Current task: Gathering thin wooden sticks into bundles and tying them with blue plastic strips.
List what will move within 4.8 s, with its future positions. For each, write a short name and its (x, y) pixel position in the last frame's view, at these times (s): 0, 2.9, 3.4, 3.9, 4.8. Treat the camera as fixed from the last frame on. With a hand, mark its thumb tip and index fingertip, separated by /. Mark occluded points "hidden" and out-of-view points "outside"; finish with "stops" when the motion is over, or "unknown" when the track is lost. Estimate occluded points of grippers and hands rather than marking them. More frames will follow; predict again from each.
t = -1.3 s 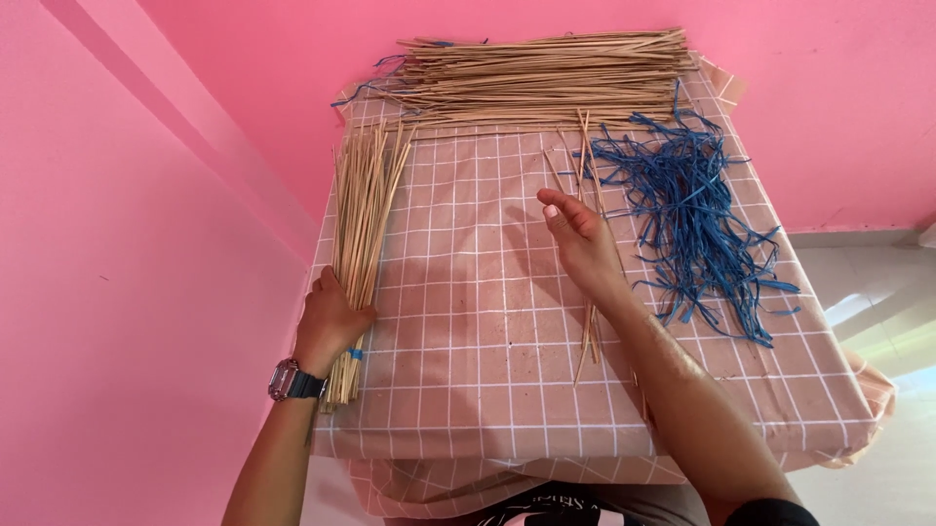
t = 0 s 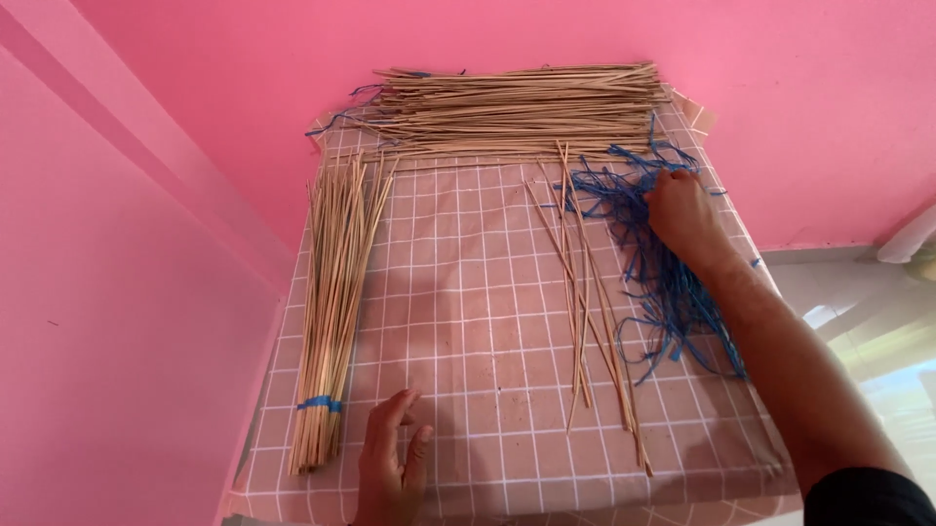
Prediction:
untied bunch of wooden sticks: hidden (539, 93) (580, 5) (572, 244) (577, 293)
right hand: (648, 195)/(661, 190) (530, 123)/(536, 100) outside (543, 220)/(548, 230) (547, 249)/(588, 231)

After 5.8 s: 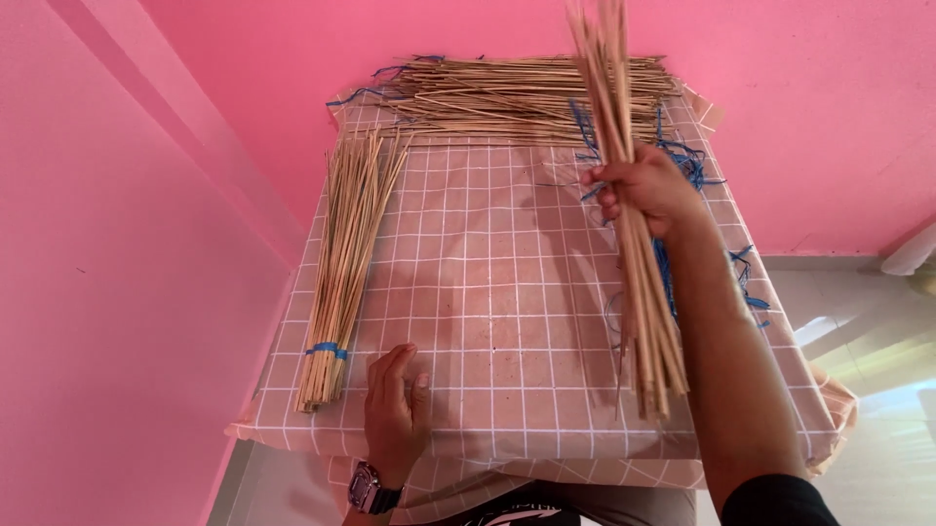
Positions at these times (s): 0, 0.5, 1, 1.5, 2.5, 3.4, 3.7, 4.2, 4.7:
untied bunch of wooden sticks: (629, 212) (674, 209) (720, 217) (860, 168) (613, 222) (545, 260) (555, 255) stops
blue plastic strip: (581, 124) (612, 93) (554, 122) (559, 205) hidden hidden hidden hidden hidden
thin wooden stick: hidden hidden hidden hidden hidden (523, 269) (510, 270) (482, 277) (489, 278)
left hand: (419, 377)/(413, 351) (578, 201)/(530, 108) (581, 105)/(584, 104) (611, 249)/(564, 170) (522, 211)/(531, 205) (528, 268)/(524, 267) (516, 255)/(511, 258) (480, 265)/(481, 265) (494, 270)/(489, 258)
right hand: (592, 173)/(606, 161) (641, 164)/(647, 136) (678, 192)/(693, 173) (813, 137)/(805, 120) (590, 179)/(579, 203) (526, 247)/(526, 250) (534, 231)/(534, 239) (526, 250)/(528, 247) (538, 249)/(540, 243)

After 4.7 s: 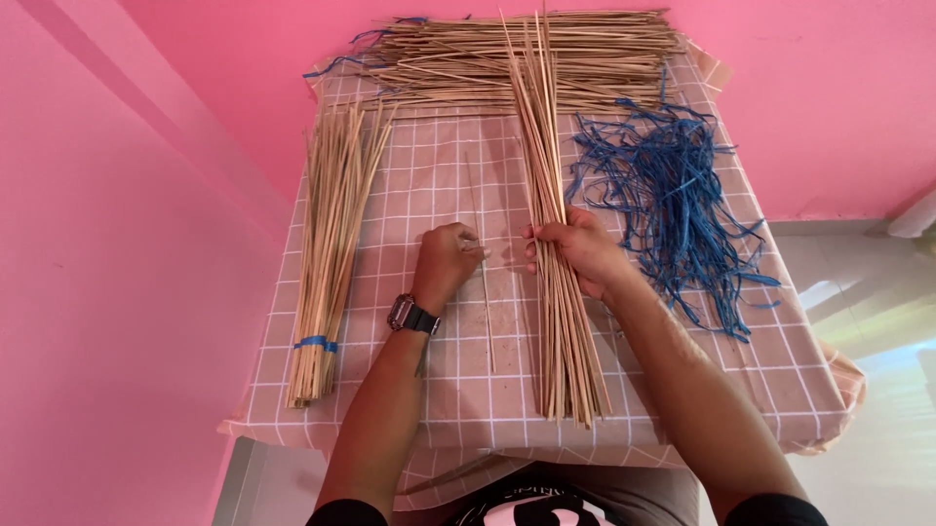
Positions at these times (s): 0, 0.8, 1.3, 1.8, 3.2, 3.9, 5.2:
untied bunch of wooden sticks: (551, 234) (558, 237) (581, 228) (579, 232) (556, 242) (590, 223) (554, 239)
thin wooden stick: hidden (529, 253) (456, 219) (474, 228) (483, 235) hidden hidden
thin wooden stick: hidden hidden hidden hidden (541, 269) (478, 246) hidden
left hand: (487, 251)/(481, 238) (533, 258)/(530, 261) (455, 219)/(457, 223) (476, 229)/(478, 236) (545, 275)/(541, 276) (479, 251)/(481, 250) (539, 267)/(532, 268)
right hand: (533, 229)/(535, 221) (534, 232)/(541, 224) (554, 209)/(557, 200) (552, 211)/(551, 203) (530, 229)/(537, 219) (568, 197)/(571, 187) (532, 228)/(537, 219)

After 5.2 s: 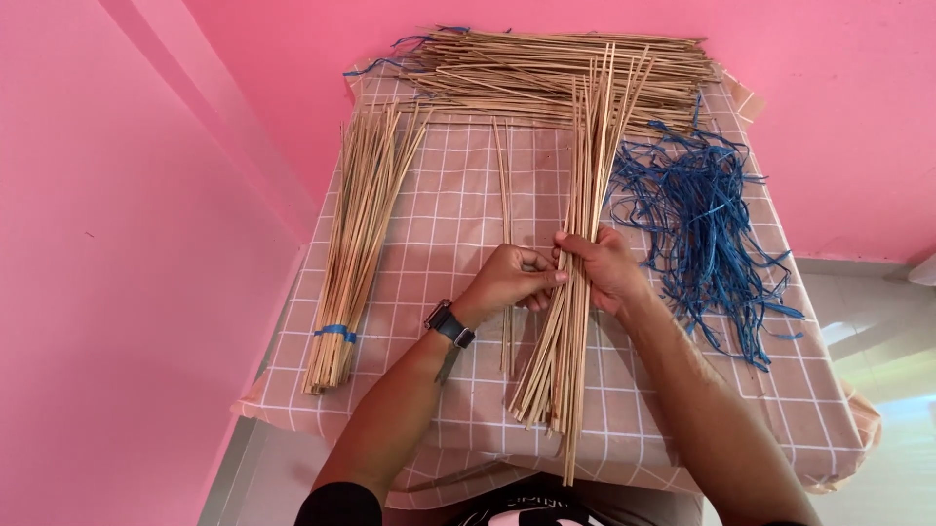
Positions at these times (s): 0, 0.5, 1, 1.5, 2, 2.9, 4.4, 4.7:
thin wooden stick: (563, 270) (545, 252) (503, 242) (501, 247) hidden hidden hidden hidden
thin wooden stick: hidden hidden hidden hidden (558, 264) (505, 239) hidden hidden
left hand: (566, 277)/(557, 278) (546, 260)/(546, 260) (499, 246)/(502, 246) (497, 265)/(495, 259) (559, 265)/(554, 265) (509, 230)/(505, 231) (564, 269)/(560, 268) (557, 263)/(552, 263)

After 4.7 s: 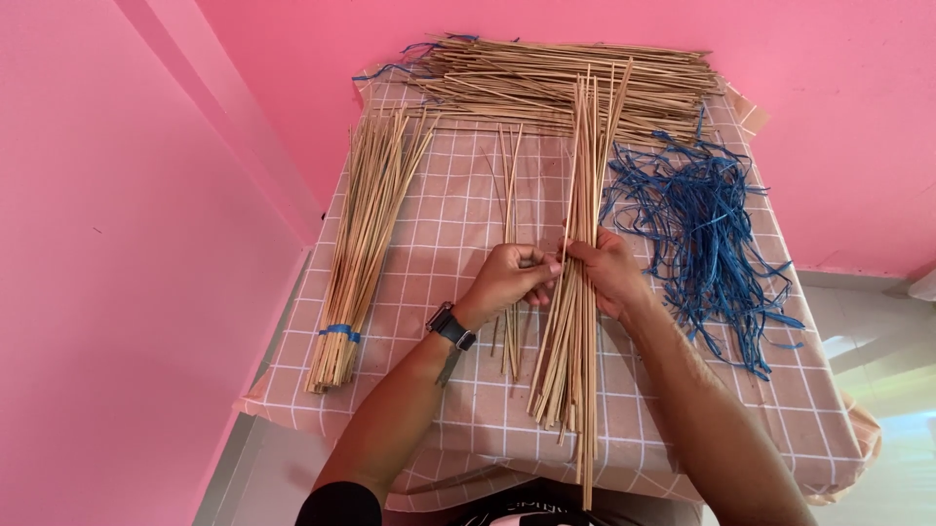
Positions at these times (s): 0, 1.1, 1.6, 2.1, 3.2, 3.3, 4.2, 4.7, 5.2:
untied bunch of wooden sticks: (581, 260) (608, 248) (605, 247) (598, 252) (610, 247) (610, 246) (759, 222) (650, 216) (580, 246)
thin wooden stick: (560, 263) (496, 241) (507, 246) hidden hidden hidden hidden hidden hidden
thin wooden stick: hidden (582, 266) (574, 269) (554, 263) (508, 245) (508, 245) hidden hidden hidden
left hand: (561, 268)/(556, 268) (499, 241)/(500, 240) (508, 249)/(508, 245) (568, 259)/(565, 259) (508, 243)/(497, 236) (511, 240)/(504, 234) (463, 207)/(529, 195) (516, 221)/(579, 229) (570, 261)/(552, 240)
right hand: (562, 244)/(563, 232) (589, 232)/(587, 213) (579, 233)/(581, 218) (566, 237)/(572, 220) (582, 226)/(584, 213) (583, 225)/(585, 214) (816, 188)/(805, 195) (640, 190)/(620, 206) (556, 237)/(561, 239)

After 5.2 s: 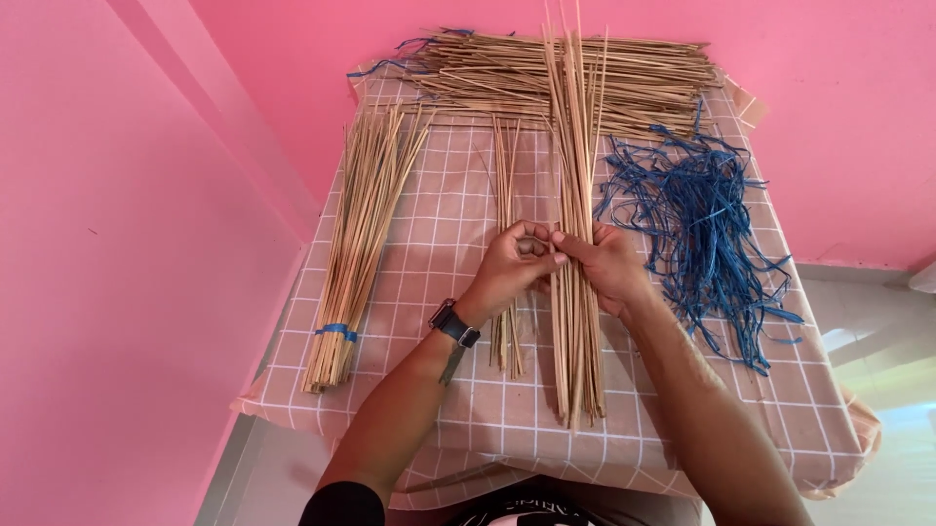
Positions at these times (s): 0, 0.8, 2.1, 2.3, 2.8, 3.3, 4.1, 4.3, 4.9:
untied bunch of wooden sticks: (576, 241) (595, 232) (570, 253) (571, 253) stops
thin wooden stick: (557, 251) (492, 243) hidden hidden hidden hidden hidden hidden hidden
thin wooden stick: hidden hidden (547, 258) (532, 244) (476, 241) (496, 240) hidden hidden hidden
thin wooden stick: hidden hidden hidden hidden hidden hidden (552, 243) (515, 230) (487, 239)
left hand: (566, 256)/(549, 235) (497, 246)/(489, 240) (549, 239)/(549, 231) (528, 224)/(534, 224) (482, 214)/(485, 212) (499, 228)/(498, 226) (549, 237)/(545, 234) (518, 219)/(520, 215) (487, 213)/(483, 211)
right hand: (552, 232)/(557, 235) (571, 224)/(571, 217) (539, 243)/(544, 235) (544, 243)/(549, 239) (559, 232)/(561, 229) (561, 247)/(561, 224) (555, 237)/(554, 236) (565, 230)/(560, 230) (560, 242)/(563, 228)

